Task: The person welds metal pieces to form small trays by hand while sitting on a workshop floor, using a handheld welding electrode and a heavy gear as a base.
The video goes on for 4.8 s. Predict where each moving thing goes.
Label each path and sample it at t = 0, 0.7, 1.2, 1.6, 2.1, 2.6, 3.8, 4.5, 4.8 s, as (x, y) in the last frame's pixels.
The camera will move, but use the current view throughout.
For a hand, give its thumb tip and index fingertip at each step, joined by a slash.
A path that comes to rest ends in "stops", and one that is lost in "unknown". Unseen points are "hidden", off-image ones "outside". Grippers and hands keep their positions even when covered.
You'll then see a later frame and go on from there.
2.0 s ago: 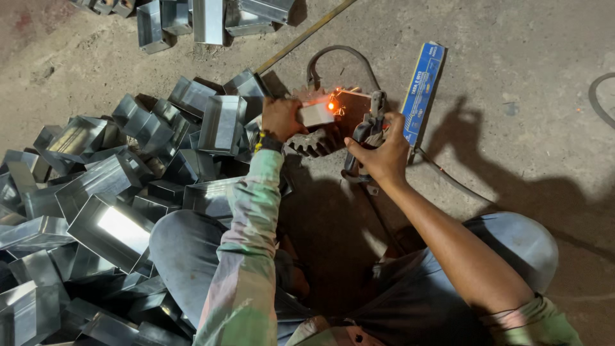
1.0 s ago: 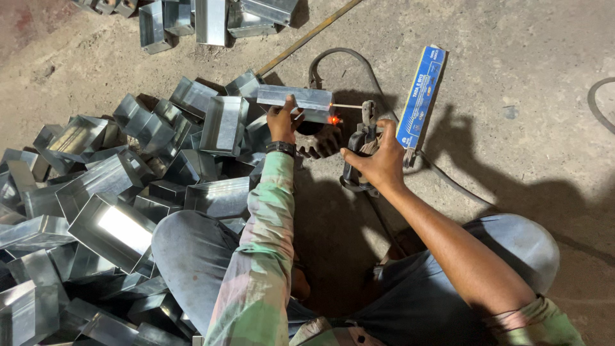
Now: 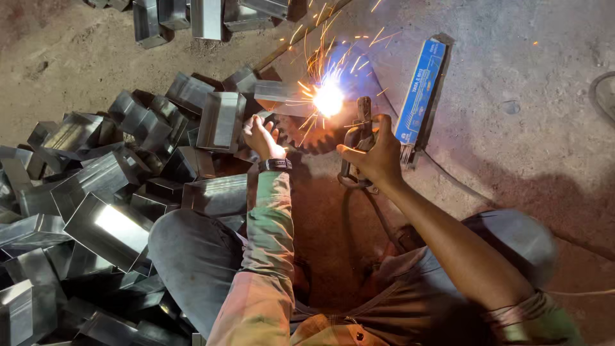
small sheet-metal tray: (291, 99) (291, 93) (304, 108) (300, 112) stops
left hand: (255, 118)/(254, 120) (290, 79)/(285, 75) (290, 87)/(289, 82) (254, 93)/(252, 89) (252, 89)/(250, 87) (254, 90)/(252, 86) (249, 98)/(247, 95) (248, 101)/(248, 100) (250, 101)/(249, 101)
right hand: (340, 148)/(370, 124) (347, 137)/(385, 115) (343, 144)/(380, 118) (344, 145)/(377, 123) (341, 145)/(374, 121) (342, 143)/(373, 120) (343, 141)/(375, 118) (343, 138)/(378, 116) (340, 139)/(376, 111)

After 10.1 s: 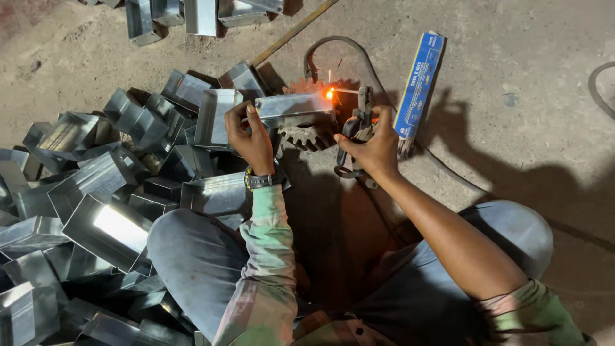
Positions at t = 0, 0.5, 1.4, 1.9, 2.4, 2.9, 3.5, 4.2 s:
welding electrode holder with rod: (358, 129) (421, 109) (404, 126) (370, 133) (349, 139) (344, 139) (346, 138) (350, 132)
small sheet-metal tray: (293, 109) (313, 124) hidden hidden hidden hidden hidden hidden
small sheet-metal tray: (217, 119) (217, 119) (223, 135) (216, 108) (284, 101) stops
left hand: (249, 106)/(250, 104) (300, 127)/(303, 120) (255, 138)/(238, 140) (232, 116)/(232, 116) (310, 101)/(306, 98) (253, 138)/(251, 138) (247, 139)/(244, 139) (266, 116)/(267, 118)
right hand: (337, 135)/(370, 112) (408, 99)/(444, 101) (402, 108)/(408, 108) (355, 130)/(372, 127) (330, 146)/(358, 140) (327, 148)/(354, 143) (328, 148)/(346, 134) (331, 139)/(351, 129)

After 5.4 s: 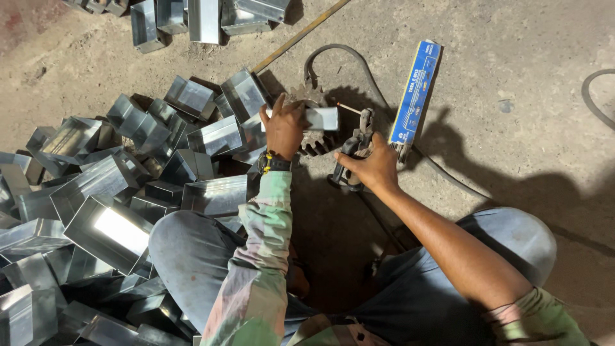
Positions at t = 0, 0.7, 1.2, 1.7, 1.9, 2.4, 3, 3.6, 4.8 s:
small sheet-metal tray: (303, 119) (304, 116) (305, 113) (306, 110) (307, 110) (307, 114) (296, 116) (300, 106) (299, 107)
left hand: (308, 123)/(303, 106) (299, 117)/(302, 100) (298, 119)/(299, 97) (297, 120)/(295, 92) (301, 113)/(297, 91) (308, 139)/(302, 126) (286, 102)/(288, 106) (275, 107)/(274, 114) (254, 137)/(254, 138)

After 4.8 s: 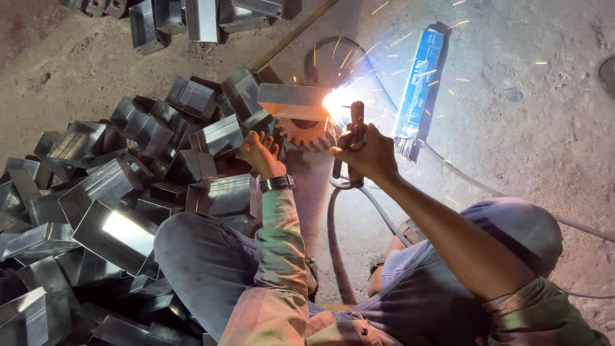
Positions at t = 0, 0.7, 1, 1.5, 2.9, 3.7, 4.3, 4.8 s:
welding electrode holder with rod: (352, 141) (358, 132) (355, 132) (352, 136) (354, 139) (377, 111) (393, 112) (388, 117)
small sheet-metal tray: (295, 102) (286, 96) (303, 111) (304, 110) (302, 114) (309, 111) (273, 71) hidden
left hand: (253, 134)/(254, 135) (282, 81)/(274, 76) (311, 96)/(311, 95) (302, 104)/(304, 96) (265, 100)/(264, 75) (302, 106)/(292, 82) (233, 53)/(230, 43) (245, 110)/(224, 109)
right hand: (333, 153)/(354, 139) (339, 139)/(362, 127) (338, 140)/(362, 131) (335, 144)/(364, 135) (336, 147)/(357, 134) (355, 113)/(380, 106) (374, 105)/(394, 104) (368, 112)/(392, 115)

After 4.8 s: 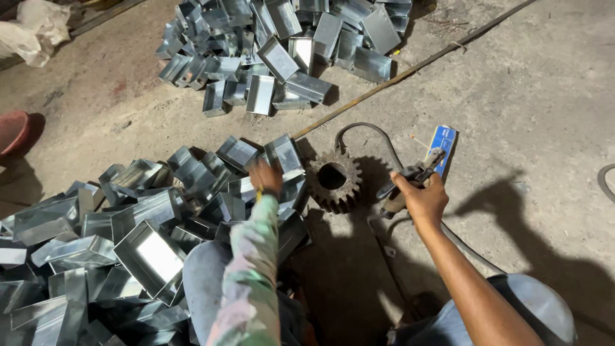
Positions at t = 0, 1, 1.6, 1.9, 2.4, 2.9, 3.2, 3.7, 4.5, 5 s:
welding electrode holder with rod: (411, 182) (393, 183) (384, 187) (379, 187) (375, 189) (372, 187) (372, 187) (371, 187) (378, 183) (370, 186)
small sheet-metal tray: (252, 187) (237, 174) (281, 142) (321, 149) (331, 141) stops
left hand: (277, 157)/(259, 154) (271, 178)/(264, 178) (303, 154)/(289, 147) (354, 167)/(347, 161) (314, 183)/(314, 175) (285, 181)/(284, 181) (285, 182)/(282, 180) (285, 183)/(282, 181) (309, 167)/(311, 145) (287, 167)/(288, 154)
right hand: (393, 174)/(415, 180) (378, 180)/(398, 180) (369, 184)/(392, 185) (364, 189)/(385, 182) (359, 195)/(381, 185) (357, 193)/(372, 186) (357, 195)/(378, 180) (356, 197)/(380, 188) (362, 191)/(386, 180) (354, 196)/(379, 187)

